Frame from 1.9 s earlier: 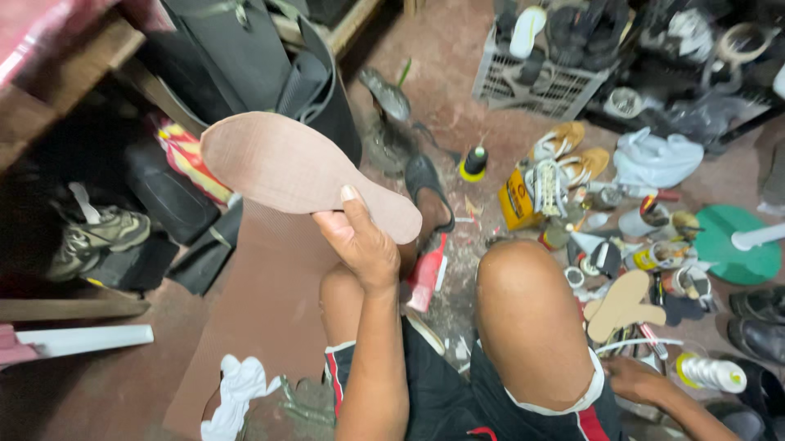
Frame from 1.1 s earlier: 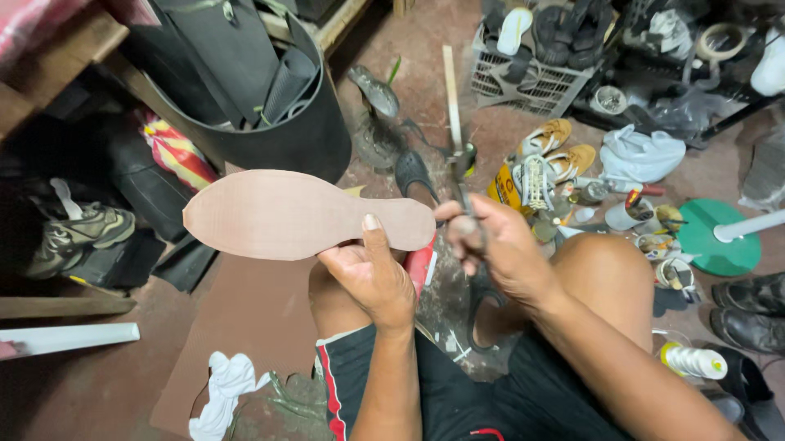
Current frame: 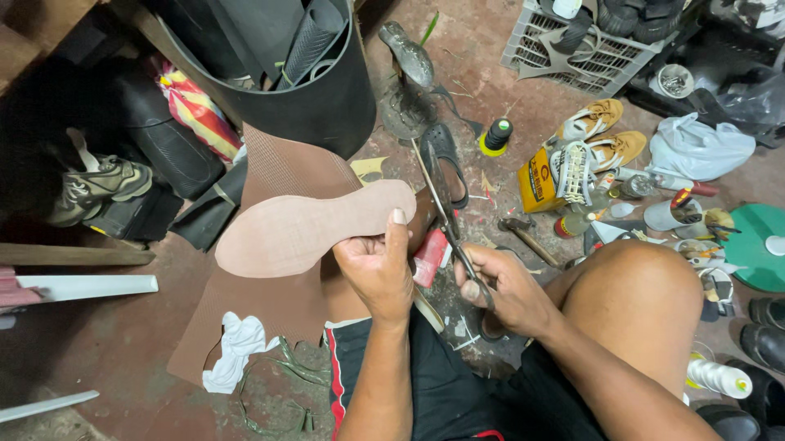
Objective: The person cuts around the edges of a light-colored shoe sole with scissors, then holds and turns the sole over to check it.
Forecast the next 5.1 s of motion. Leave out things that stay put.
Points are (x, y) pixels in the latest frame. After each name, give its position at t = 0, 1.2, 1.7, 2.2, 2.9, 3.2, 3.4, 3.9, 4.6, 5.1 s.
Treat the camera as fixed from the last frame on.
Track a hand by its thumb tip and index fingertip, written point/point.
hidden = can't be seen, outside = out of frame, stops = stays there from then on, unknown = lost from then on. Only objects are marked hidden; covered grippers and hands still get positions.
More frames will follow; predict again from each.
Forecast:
light pinkish-tan shoe sole: (312, 228) (324, 225) (323, 229) (320, 227) (327, 226) (329, 227) (329, 226) (335, 214) (346, 207) (350, 196)
large metal scissors: (449, 225) (434, 239) (431, 231) (433, 237) (445, 234) (443, 234) (443, 235) (447, 232) (471, 209) (478, 189)
left hand: (396, 214)/(374, 206) (402, 215)/(374, 199) (406, 213)/(362, 195) (403, 212)/(366, 195) (418, 219)/(380, 195) (416, 219)/(377, 194) (414, 218)/(375, 192) (419, 214)/(381, 184) (434, 232)/(424, 212) (412, 223)/(418, 225)
right hand: (465, 287)/(469, 287) (438, 303)/(457, 287) (433, 296)/(456, 289) (435, 298)/(464, 286) (448, 300)/(471, 285) (448, 300)/(474, 288) (449, 301)/(471, 289) (454, 293)/(482, 290) (463, 273)/(471, 266) (457, 249)/(465, 245)

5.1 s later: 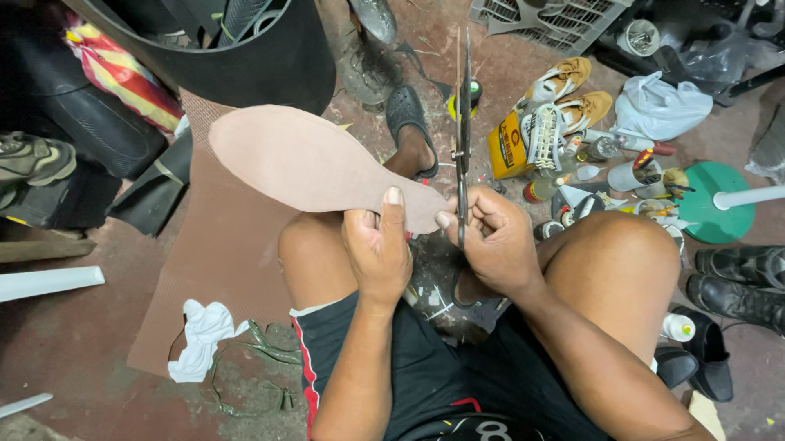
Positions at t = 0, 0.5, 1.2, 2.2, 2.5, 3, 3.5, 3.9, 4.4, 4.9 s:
light pinkish-tan shoe sole: (321, 168) (318, 161) (316, 134) (296, 141) (296, 138) (310, 132) (308, 127) (323, 127) (311, 128) (300, 129)
large metal scissors: (462, 157) (451, 161) (447, 220) (431, 227) stops
left hand: (393, 196)/(398, 198) (382, 189)/(387, 179) (363, 174)/(359, 157) (352, 179)/(347, 161) (352, 179)/(338, 154) (361, 179)/(348, 153) (358, 177)/(344, 147) (371, 180)/(359, 153) (369, 181)/(357, 166) (362, 180)/(349, 163)
right hand: (441, 222)/(449, 218) (434, 226)/(440, 223) (459, 273)/(482, 271) (441, 282)/(469, 276) (445, 284)/(475, 272) (447, 284)/(476, 271) (450, 286)/(473, 275) (455, 284)/(478, 272) (452, 287)/(475, 271) (452, 287)/(473, 277)

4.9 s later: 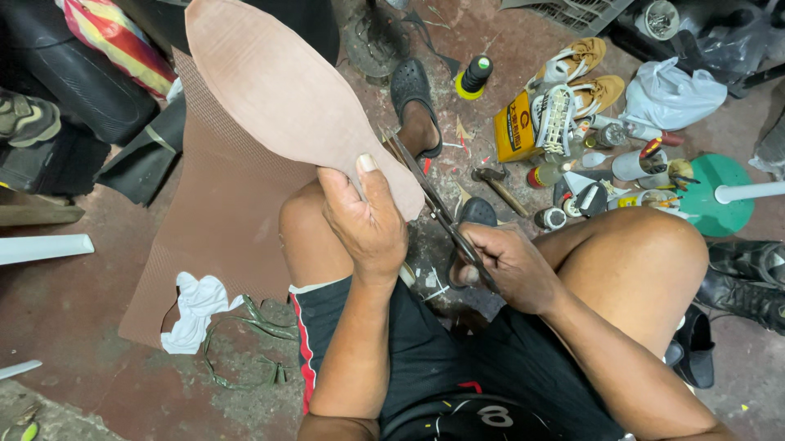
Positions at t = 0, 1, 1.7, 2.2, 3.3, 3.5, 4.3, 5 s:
light pinkish-tan shoe sole: (299, 102) (320, 102) (311, 101) (330, 102) (335, 102) (338, 104) (341, 102) (334, 120)
large metal scissors: (439, 211) (445, 217) (443, 221) (447, 220) (443, 222) (444, 222) (444, 218) (458, 222)
left hand: (365, 161)/(351, 141) (378, 163)/(368, 150) (371, 165)/(358, 144) (385, 171)/(369, 139) (385, 170)/(368, 133) (387, 169)/(374, 137) (391, 170)/(375, 139) (392, 190)/(390, 160)
right hand: (454, 277)/(475, 266) (455, 290)/(477, 263) (458, 285)/(472, 273) (458, 287)/(482, 265) (462, 286)/(472, 275) (461, 285)/(474, 267) (461, 282)/(475, 274) (496, 297)/(487, 272)

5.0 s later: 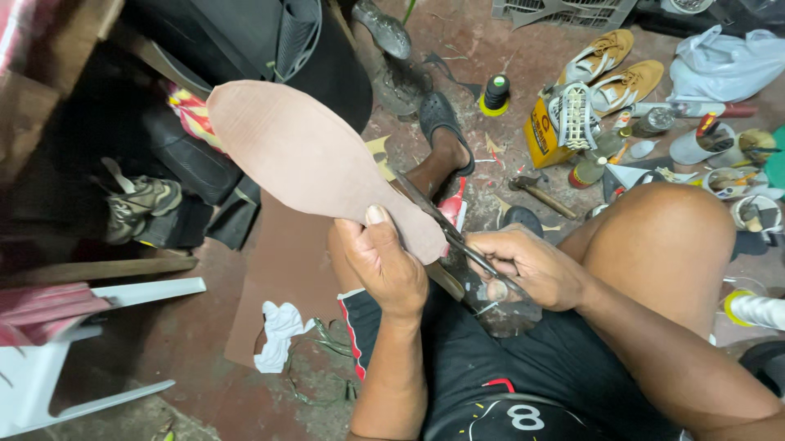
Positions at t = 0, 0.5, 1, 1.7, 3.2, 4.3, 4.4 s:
light pinkish-tan shoe sole: (319, 165) (317, 172) (363, 146) (420, 149) (423, 159) stops
large metal scissors: (450, 232) (451, 240) (479, 246) (490, 246) (483, 251) (484, 261) (485, 258)
left hand: (374, 213)/(373, 188) (377, 219)/(378, 195) (410, 201)/(411, 213) (451, 200)/(453, 181) (452, 204)/(450, 183) (436, 193)/(439, 183) (439, 188)/(440, 182)
right hand: (484, 297)/(492, 275) (483, 311)/(484, 281) (498, 312)/(516, 292) (509, 303)/(508, 294) (496, 296)/(500, 293) (490, 295)/(501, 293) (489, 297)/(500, 293)

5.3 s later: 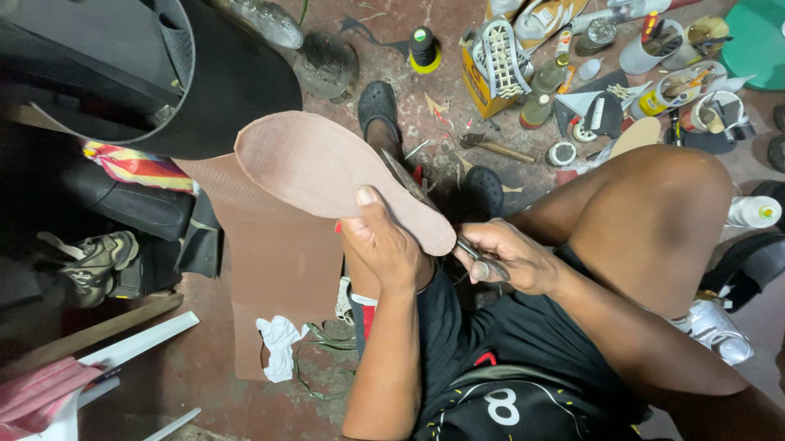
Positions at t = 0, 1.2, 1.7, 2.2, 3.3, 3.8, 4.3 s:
light pinkish-tan shoe sole: (337, 176) (337, 166) (345, 162) (352, 162) (347, 171) (348, 170) (358, 174)
left hand: (362, 193)/(377, 187) (364, 184)/(374, 174) (370, 179)/(378, 171) (378, 178)/(383, 165) (373, 182)/(395, 183) (374, 185)/(392, 179) (359, 175)/(362, 160)
right hand: (473, 277)/(478, 266) (466, 269)/(482, 255) (457, 270)/(487, 254) (455, 270)/(486, 252) (444, 269)/(465, 259) (443, 263)/(464, 252) (445, 270)/(459, 253)

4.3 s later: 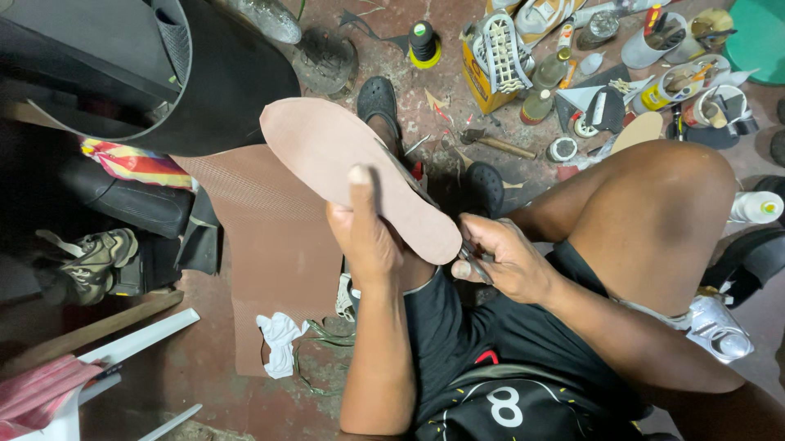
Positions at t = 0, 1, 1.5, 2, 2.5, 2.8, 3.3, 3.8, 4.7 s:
light pinkish-tan shoe sole: (356, 172) (356, 180) (355, 184) (359, 183) (364, 187) (361, 184) (359, 176) (354, 176) (374, 181)
large metal scissors: (442, 218) (433, 205) (431, 204) (429, 202) (428, 201) (422, 195) (432, 204) (425, 197) (432, 200)
left hand: (356, 172)/(360, 157) (371, 174)/(382, 168) (371, 178)/(384, 172) (373, 176)/(378, 168) (381, 180)/(386, 172) (374, 177)/(374, 168) (375, 174)/(374, 162) (375, 173)/(374, 162) (390, 174)/(383, 163)
right hand: (447, 269)/(461, 250) (447, 265)/(452, 248) (452, 272)/(459, 250) (453, 274)/(451, 255) (452, 270)/(453, 251) (447, 269)/(442, 246) (466, 270)/(445, 258) (457, 279)/(444, 254) (454, 278)/(448, 260)

